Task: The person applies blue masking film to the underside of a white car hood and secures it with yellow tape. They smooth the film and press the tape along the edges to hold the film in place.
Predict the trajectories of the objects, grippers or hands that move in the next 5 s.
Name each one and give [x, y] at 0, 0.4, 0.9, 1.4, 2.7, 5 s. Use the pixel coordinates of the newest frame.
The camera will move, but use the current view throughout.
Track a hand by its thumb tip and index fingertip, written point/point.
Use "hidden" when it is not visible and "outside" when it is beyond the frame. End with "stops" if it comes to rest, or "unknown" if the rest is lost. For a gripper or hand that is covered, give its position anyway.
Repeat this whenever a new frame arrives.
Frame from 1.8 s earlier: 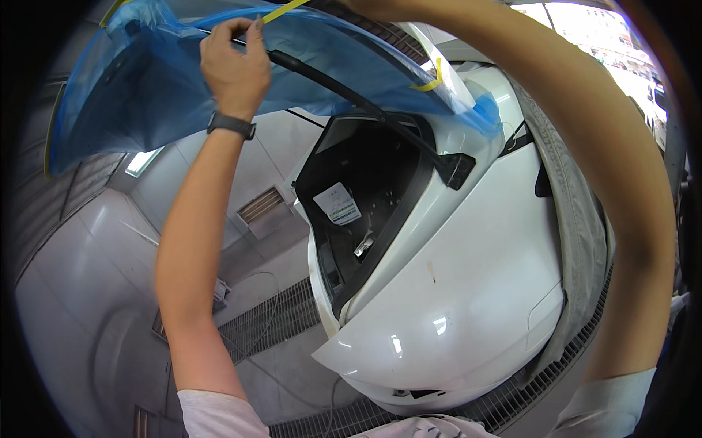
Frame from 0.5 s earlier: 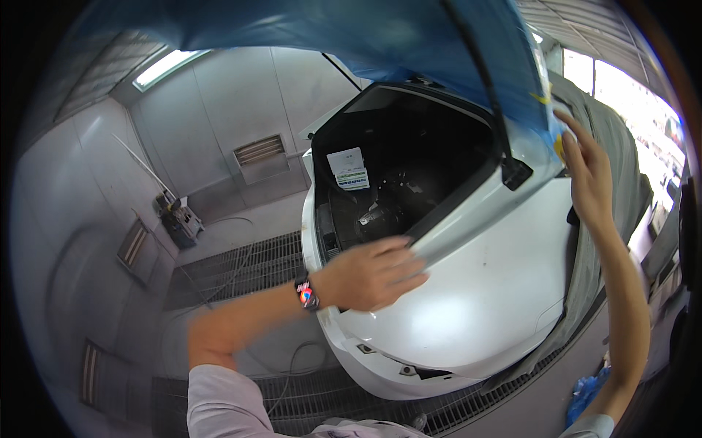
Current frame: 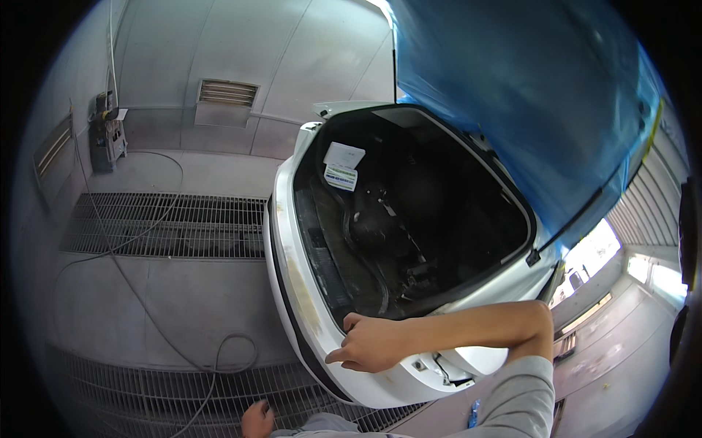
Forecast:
yellow masking tape roll: [411, 279] [238, 275] [256, 162] [284, 153] [362, 17] outside
blue masking film: [526, 104] [526, 104] [526, 104] [526, 104] [420, 27] [432, 59]
left hand: [269, 414]/[265, 412] [202, 405]/[198, 405] [164, 276]/[157, 284] [232, 147]/[235, 147] [389, 57]/[392, 52] [409, 95]/[413, 99]
right hand: [348, 368]/[335, 363] [235, 281]/[232, 281] [248, 162]/[248, 164] [281, 150]/[284, 153] [362, 28]/[364, 27] outside

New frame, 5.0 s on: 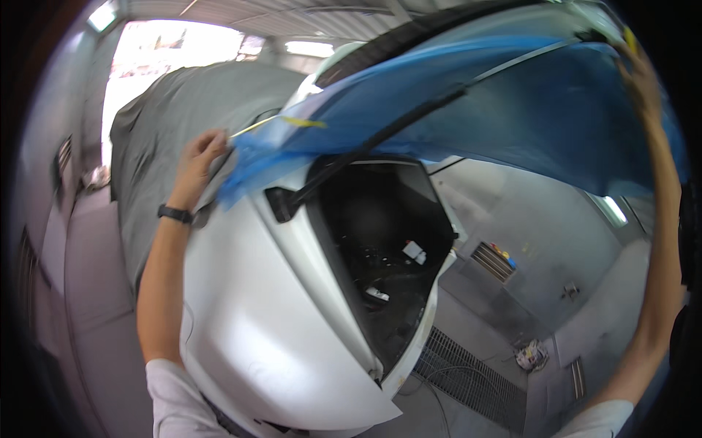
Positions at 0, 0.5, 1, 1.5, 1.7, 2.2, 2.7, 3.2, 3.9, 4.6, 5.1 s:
blue masking film: [461, 109] [536, 106] [549, 103] [566, 106] [568, 113] [573, 137] [577, 132] [577, 132] [584, 116] stops
short strip of yellow tape: [298, 122] [351, 141] stops
left hand: [217, 134]/[226, 134] [543, 14]/outside outside unknown
right hand: [616, 48]/[614, 35] [597, 22]/[604, 23] unknown

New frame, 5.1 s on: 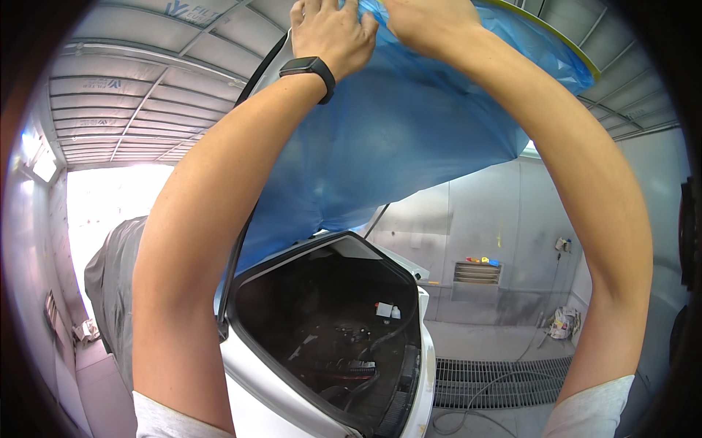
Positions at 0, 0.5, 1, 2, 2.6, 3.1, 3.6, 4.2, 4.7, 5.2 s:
blue masking film: [378, 126] [378, 129] [383, 129] [363, 130] [356, 131] [359, 126] stops
left hand: [369, 14]/outside [393, 24]/outside [391, 39]/outside [297, 35]/[284, 22] [289, 43]/[277, 47] [292, 41]/[273, 42] [305, 7]/outside [306, 26]/[299, 27] [295, 33]/[290, 35] [278, 37]/[269, 44]
right hand: [393, 10]/[401, 5] outside outside [353, 6]/outside [335, 9]/[329, 6] outside [358, 40]/[352, 44] outside outside outside

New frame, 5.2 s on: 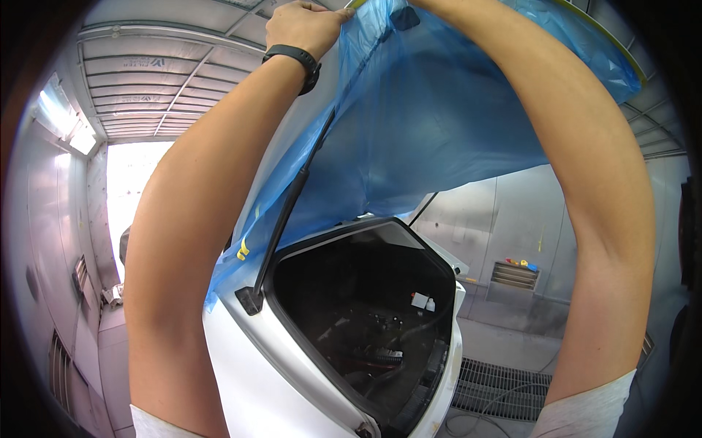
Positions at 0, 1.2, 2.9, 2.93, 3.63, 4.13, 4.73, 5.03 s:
left hand: [332, 16]/[322, 23] outside/[359, 8] [334, 26]/[317, 34] [334, 26]/[319, 34] [353, 6]/[340, 6] outside/[344, 9] outside/[360, 3] outside/[359, 3]

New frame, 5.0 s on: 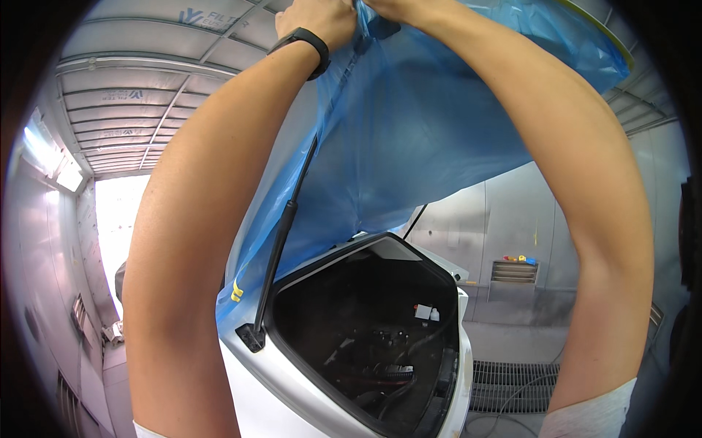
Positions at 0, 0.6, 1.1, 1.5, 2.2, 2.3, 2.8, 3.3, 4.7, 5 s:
yellow masking tape roll: hidden hidden hidden hidden [380, 289] [383, 305] [401, 373] [330, 428] [242, 315] [248, 313]
blue masking film: [406, 126] [410, 122] [371, 182] [371, 182] [371, 182] [371, 182] [371, 182] [371, 182] [420, 161] [427, 154]
short strip of yellow tape: [237, 292] [237, 292] [237, 292] [237, 292] [232, 269] [226, 264] [233, 229] [228, 237] stops
left hand: outside/[332, 15] outside/[329, 9] [330, 28]/[320, 38] [286, 99]/[274, 68] [228, 277]/[218, 260] [215, 265]/[211, 252] [221, 216]/[220, 206] [216, 271]/[217, 254] [237, 240]/[239, 234] [235, 245]/[234, 232]
right hand: outside outside outside [377, 63]/[343, 46] [380, 324]/[355, 325] [383, 338]/[356, 339] [401, 397]/[378, 400] outside [232, 323]/[242, 306] [239, 317]/[252, 304]

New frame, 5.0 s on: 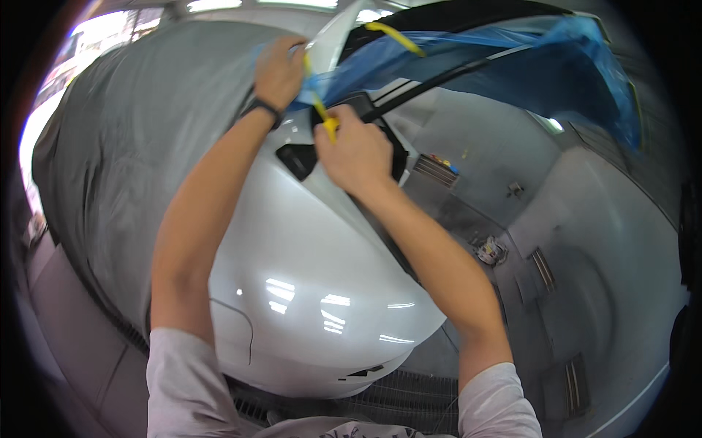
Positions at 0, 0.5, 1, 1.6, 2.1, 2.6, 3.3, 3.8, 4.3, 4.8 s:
yellow masking tape roll: [330, 128] [279, 161] [390, 289] [449, 380] [460, 348] [458, 329] [463, 306] [488, 201] [540, 111] [542, 117]
blue masking film: [505, 71] [415, 15] stops
left hand: [306, 47]/[303, 33] [304, 95]/[294, 64] [364, 167]/[384, 131] [536, 245]/[548, 244] unknown
right hand: [320, 131]/[334, 118] [265, 194]/[262, 185] [367, 318]/[357, 304] [450, 384]/[444, 376] [462, 350]/[457, 345] [463, 330]/[458, 331] [467, 307]/[459, 308] [490, 206]/[487, 203] [536, 112]/[541, 109] [533, 121]/[537, 118]

